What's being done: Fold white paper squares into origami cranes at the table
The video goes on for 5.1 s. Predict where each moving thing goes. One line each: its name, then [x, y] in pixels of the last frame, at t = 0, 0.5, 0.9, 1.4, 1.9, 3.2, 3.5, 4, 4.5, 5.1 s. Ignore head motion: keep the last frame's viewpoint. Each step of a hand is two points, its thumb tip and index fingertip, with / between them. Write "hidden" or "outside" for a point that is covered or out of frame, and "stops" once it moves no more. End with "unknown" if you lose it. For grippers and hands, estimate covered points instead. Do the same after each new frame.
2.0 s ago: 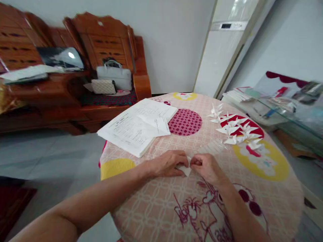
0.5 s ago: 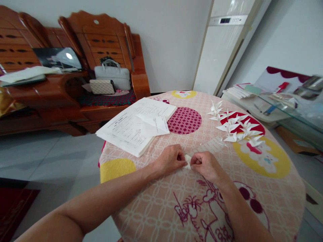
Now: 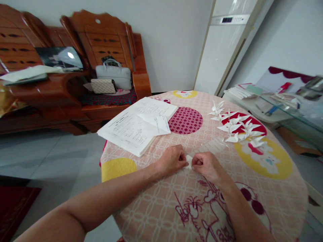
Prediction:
left hand: [186, 163]/[184, 164] [186, 163]/[184, 164] [187, 163]/[184, 164] [187, 163]/[184, 165] [181, 160]/[181, 165] [179, 164]/[187, 166] [181, 166]/[188, 171] [178, 165]/[188, 171] [181, 167]/[189, 171] [181, 168]/[188, 172]

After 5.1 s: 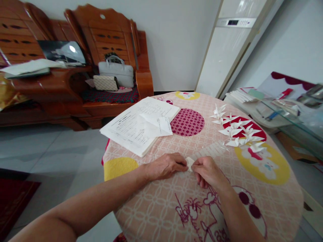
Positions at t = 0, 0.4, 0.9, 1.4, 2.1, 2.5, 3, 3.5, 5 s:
small folded white origami paper: [190, 163] [189, 162] [189, 162] [190, 162] [190, 164] [189, 163] [187, 165] [192, 156] [194, 157]
left hand: [182, 170]/[189, 174] [181, 170]/[189, 173] [182, 171]/[188, 173] [184, 173]/[188, 173] [184, 174]/[188, 173] [178, 167]/[190, 172] [188, 162]/[192, 159] [194, 155]/[191, 155] [196, 153]/[193, 153]
right hand: [192, 168]/[192, 171] [190, 166]/[192, 170] [189, 166]/[191, 171] [189, 167]/[192, 171] [194, 171]/[195, 171] [192, 169]/[193, 169] [192, 170]/[193, 171] [195, 159]/[194, 161] [198, 154]/[195, 160]

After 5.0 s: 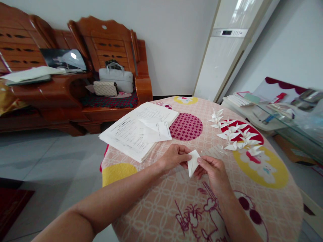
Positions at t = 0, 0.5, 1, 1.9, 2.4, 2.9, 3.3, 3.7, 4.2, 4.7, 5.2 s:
left hand: [195, 158]/[193, 158] [195, 158]/[195, 157] [194, 158]/[194, 155] [196, 164]/[199, 154] [197, 164]/[199, 160] [196, 159]/[195, 161] [197, 161]/[194, 163] [198, 161]/[194, 164] [196, 158]/[192, 162] stops

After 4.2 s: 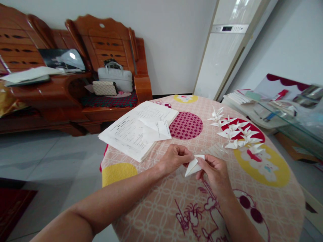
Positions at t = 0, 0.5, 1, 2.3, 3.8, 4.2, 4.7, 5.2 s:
small folded white origami paper: [194, 165] [193, 160] [192, 164] [202, 156] [193, 155] [193, 156] stops
right hand: [197, 159]/[195, 164] [198, 158]/[194, 162] [196, 159]/[194, 163] [207, 154]/[204, 155] [197, 161]/[196, 160] [197, 159]/[197, 162] stops

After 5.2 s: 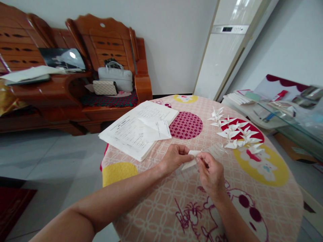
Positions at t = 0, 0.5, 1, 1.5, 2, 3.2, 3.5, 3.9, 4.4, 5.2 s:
small folded white origami paper: [192, 158] [193, 153] [192, 152] [193, 152] [193, 153] [194, 158] [196, 158] [200, 157] [197, 159] [195, 158]
left hand: [196, 157]/[189, 160] [193, 154]/[190, 156] [193, 153]/[188, 154] [193, 153]/[187, 155] [195, 154]/[189, 155] [196, 168]/[195, 151] [194, 168]/[194, 152] [196, 166]/[195, 154] [200, 161]/[195, 164] [196, 155]/[191, 157]
right hand: [199, 159]/[197, 161] [206, 154]/[203, 156] [198, 157]/[196, 159] [195, 158]/[194, 160] [196, 158]/[195, 164] [197, 156]/[196, 162] [200, 155]/[199, 162] [204, 154]/[203, 160] [202, 154]/[202, 163] [197, 157]/[195, 162]

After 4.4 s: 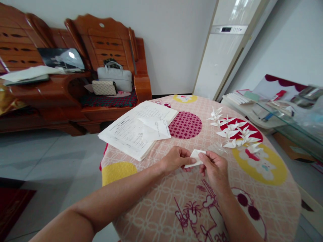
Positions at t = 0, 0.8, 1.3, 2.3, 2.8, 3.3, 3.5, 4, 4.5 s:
small folded white origami paper: [196, 158] [194, 157] [194, 162] [193, 163] [191, 166] [191, 166] [191, 166] [192, 168] [191, 170]
left hand: [199, 160]/[194, 163] [195, 154]/[190, 156] [193, 153]/[192, 151] [191, 157]/[191, 157] [188, 160]/[194, 157] [184, 160]/[192, 153] [187, 159]/[193, 155] [190, 161]/[190, 162] [189, 165]/[192, 162]
right hand: [201, 154]/[201, 162] [196, 156]/[194, 161] [194, 157]/[195, 166] [192, 158]/[191, 164] [195, 161]/[194, 162] [196, 161]/[194, 164] [198, 162]/[195, 165] [195, 160]/[197, 169] [195, 163]/[195, 163]

